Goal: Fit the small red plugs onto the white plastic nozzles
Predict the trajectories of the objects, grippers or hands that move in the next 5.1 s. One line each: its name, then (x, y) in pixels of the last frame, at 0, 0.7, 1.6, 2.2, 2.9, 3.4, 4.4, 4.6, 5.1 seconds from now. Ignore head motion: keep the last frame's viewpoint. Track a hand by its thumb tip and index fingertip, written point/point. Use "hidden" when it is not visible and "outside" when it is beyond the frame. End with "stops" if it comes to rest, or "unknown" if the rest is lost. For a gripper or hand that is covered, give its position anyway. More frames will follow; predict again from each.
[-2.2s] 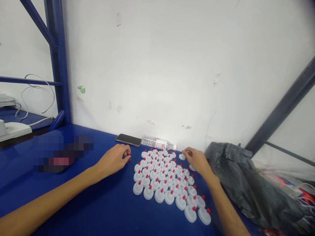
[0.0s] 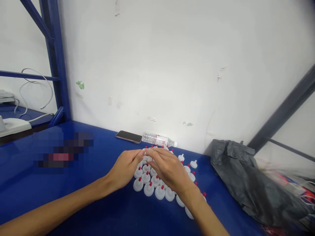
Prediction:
white plastic nozzle: (148, 157) (195, 150) hidden hidden (187, 159) (187, 159) (187, 159) hidden hidden
white plastic nozzle: hidden hidden (175, 151) (181, 145) (149, 162) (198, 145) (192, 156) hidden hidden
small red plug: (145, 153) hidden (128, 159) stops
small red plug: hidden hidden hidden (180, 140) (145, 158) (138, 158) (124, 159) stops
left hand: (145, 151)/(140, 164) (130, 146)/(128, 149) (123, 158)/(129, 154) (125, 150)/(131, 151) (144, 159)/(138, 168) (131, 144)/(126, 152) (122, 149)/(126, 152) (117, 153)/(120, 155) (117, 158)/(123, 158)
right hand: (150, 161)/(141, 153) (190, 146)/(189, 146) (177, 149)/(172, 151) (178, 146)/(175, 144) (150, 165)/(139, 158) (194, 143)/(194, 143) (189, 154)/(189, 157) (188, 162)/(188, 165) (189, 162)/(190, 164)

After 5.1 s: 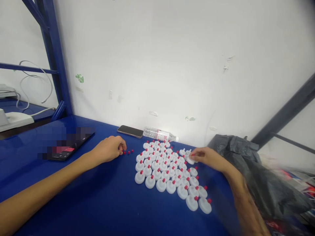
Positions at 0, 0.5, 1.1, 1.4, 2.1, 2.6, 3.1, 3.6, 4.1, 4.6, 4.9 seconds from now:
white plastic nozzle: (190, 159) (175, 144) (152, 160) (161, 152) (191, 161) (191, 164) (191, 164) (191, 164) hidden hidden hidden
white plastic nozzle: hidden hidden hidden hidden hidden (183, 152) (183, 152) (186, 146) (167, 151) (153, 158) (186, 142)
small red plug: hidden (172, 143) (149, 157) (141, 156) (123, 153) stops
small red plug: hidden hidden hidden hidden hidden hidden hidden hidden (164, 149) (148, 154) (137, 154)
left hand: (119, 151)/(124, 152) (137, 143)/(141, 141) (147, 164)/(145, 163) (142, 151)/(135, 161) (121, 140)/(124, 143) (117, 149)/(119, 150) (119, 152)/(123, 153) (121, 153)/(125, 153) (138, 146)/(140, 145) (147, 157)/(141, 164) (132, 136)/(124, 148)
right hand: (190, 156)/(191, 158) (173, 146)/(174, 141) (145, 170)/(146, 157) (161, 155)/(159, 153) (192, 158)/(193, 160) (183, 156)/(182, 155) (183, 150)/(184, 151) (184, 145)/(184, 146) (164, 153)/(165, 145) (148, 162)/(147, 155) (182, 142)/(182, 139)

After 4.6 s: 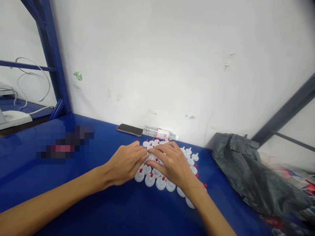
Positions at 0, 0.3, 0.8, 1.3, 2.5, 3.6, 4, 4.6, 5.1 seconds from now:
white plastic nozzle: (152, 156) (186, 141) (184, 153) hidden hidden hidden hidden hidden hidden
white plastic nozzle: hidden hidden hidden hidden (176, 155) (178, 149) (178, 149) (181, 138) (149, 159)
small red plug: (148, 153) (136, 152) (122, 152) (122, 152) hidden hidden hidden hidden hidden
left hand: (147, 156)/(141, 163) (131, 134)/(123, 146) (117, 143)/(120, 145) (115, 150)/(118, 150) (118, 150)/(121, 152) (117, 150)/(121, 151) (121, 151)/(124, 152) (124, 143)/(129, 144) (145, 156)/(143, 157)
right hand: (147, 161)/(146, 154) (182, 140)/(182, 138) (183, 148)/(183, 151) (182, 150)/(183, 152) (176, 151)/(174, 153) (180, 145)/(176, 147) (179, 145)/(176, 147) (180, 141)/(178, 136) (151, 161)/(141, 143)

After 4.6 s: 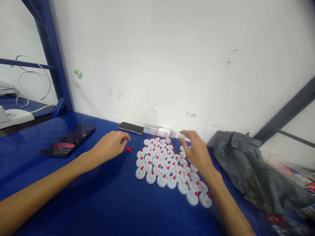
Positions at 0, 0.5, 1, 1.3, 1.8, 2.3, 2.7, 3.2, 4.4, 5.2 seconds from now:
white plastic nozzle: (182, 136) (150, 157) (175, 139) (187, 140) (178, 149) hidden hidden hidden hidden hidden
white plastic nozzle: hidden hidden hidden hidden hidden (171, 147) (177, 141) (150, 155) (176, 137) hidden
small red plug: hidden (145, 153) (136, 151) (132, 150) (126, 149) hidden hidden hidden hidden hidden
small red plug: hidden hidden hidden hidden hidden hidden (173, 139) (146, 151) hidden hidden
left hand: (125, 141)/(130, 142) (146, 153)/(143, 155) (141, 145)/(132, 157) (136, 140)/(134, 145) (121, 141)/(124, 144) (120, 146)/(128, 143) (120, 146)/(128, 144) (147, 155)/(142, 156) (122, 142)/(126, 144) (119, 147)/(127, 144)
right hand: (181, 139)/(179, 133) (152, 159)/(141, 141) (168, 143)/(162, 134) (184, 138)/(182, 138) (179, 145)/(177, 147) (172, 144)/(168, 147) (175, 141)/(172, 138) (150, 160)/(142, 149) (173, 138)/(172, 139) (170, 128)/(170, 129)

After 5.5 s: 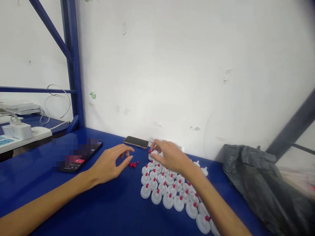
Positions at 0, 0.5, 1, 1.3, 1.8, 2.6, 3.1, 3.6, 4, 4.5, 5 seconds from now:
white plastic nozzle: (155, 153) (141, 164) (139, 158) (175, 139) (176, 156) hidden hidden hidden hidden hidden hidden
small red plug: (150, 152) (136, 163) (133, 161) (131, 159) (128, 157) hidden hidden hidden hidden hidden hidden
left hand: (130, 157)/(133, 154) (135, 166)/(131, 171) unknown
right hand: (151, 155)/(152, 150) (132, 172)/(135, 160) (137, 159)/(139, 156) (171, 140)/(170, 140) (175, 153)/(176, 154) (169, 150)/(167, 153) (169, 145)/(168, 149) stops

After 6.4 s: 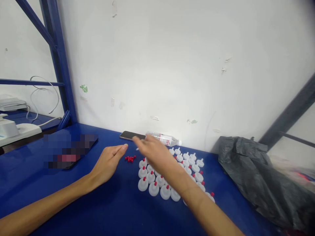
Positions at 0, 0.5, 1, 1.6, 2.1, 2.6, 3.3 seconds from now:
white plastic nozzle: (140, 147) (170, 145) hidden hidden hidden hidden hidden
white plastic nozzle: hidden hidden (166, 148) (168, 141) (135, 158) (154, 138) (190, 152)
left hand: (126, 145)/(117, 159) (126, 152)/(128, 154) (123, 156)/(126, 157) (122, 158)/(127, 156) (133, 164)/(131, 161) (123, 147)/(111, 160) (124, 153)/(128, 153)
right hand: (147, 149)/(136, 141) (167, 142)/(167, 143) (163, 142)/(161, 143) (161, 140)/(160, 139) (139, 160)/(131, 152) (155, 142)/(148, 137) (187, 149)/(188, 151)

